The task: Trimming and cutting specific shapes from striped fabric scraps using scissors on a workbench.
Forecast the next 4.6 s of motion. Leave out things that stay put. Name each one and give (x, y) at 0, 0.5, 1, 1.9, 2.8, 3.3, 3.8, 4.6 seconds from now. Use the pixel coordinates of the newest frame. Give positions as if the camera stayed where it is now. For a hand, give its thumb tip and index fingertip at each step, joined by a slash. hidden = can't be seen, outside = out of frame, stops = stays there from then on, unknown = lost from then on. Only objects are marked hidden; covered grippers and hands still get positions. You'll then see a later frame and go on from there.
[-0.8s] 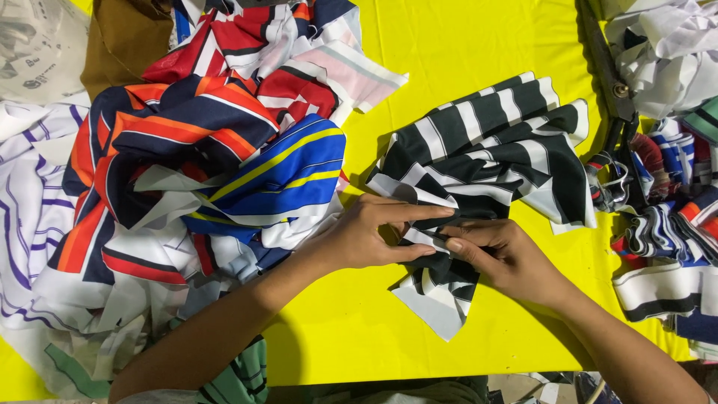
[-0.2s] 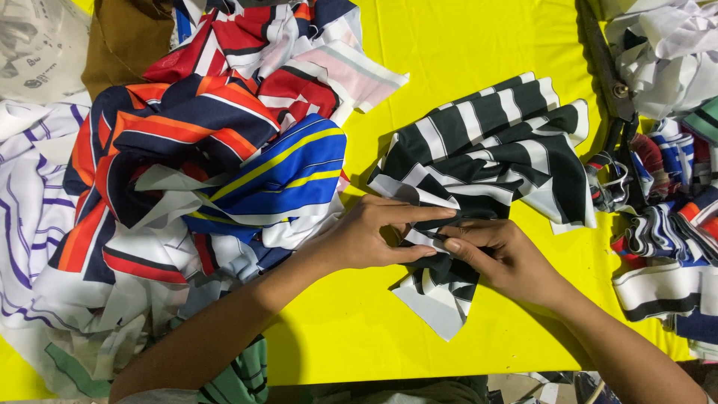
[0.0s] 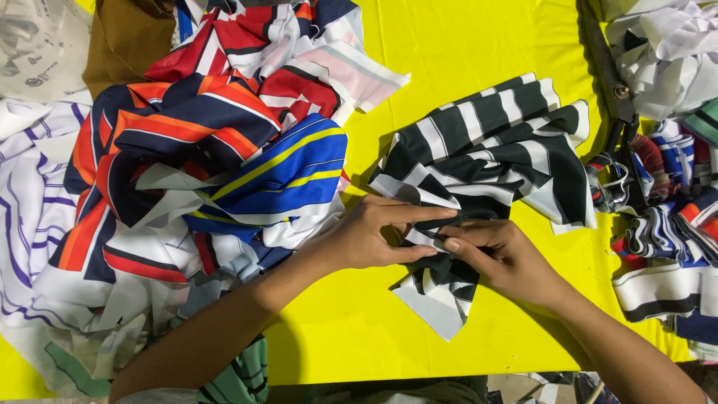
large dark green and white striped fabric: (494, 164) (494, 164) (495, 164) (494, 165) (494, 155) (501, 151) (496, 153) (486, 165)
small dark green and white striped offcut: hidden hidden hidden hidden (440, 272) (429, 259) (435, 223) (325, 124)
small green thread snips: (442, 236) (440, 236) (439, 236) (439, 236) (501, 202) (465, 235) (506, 204) (527, 183)
left hand: (430, 252)/(456, 210) (433, 253)/(459, 210) (432, 255)/(458, 210) (432, 256)/(460, 211) (421, 217)/(395, 226) (418, 198)/(392, 136) (414, 228)/(446, 194) (320, 135)/(307, 93)
right hand: (444, 244)/(424, 241) (442, 244)/(421, 243) (440, 246)/(421, 244) (437, 243)/(421, 248) (478, 209)/(492, 169) (453, 244)/(444, 223) (491, 198)/(468, 195) (513, 177)/(501, 173)

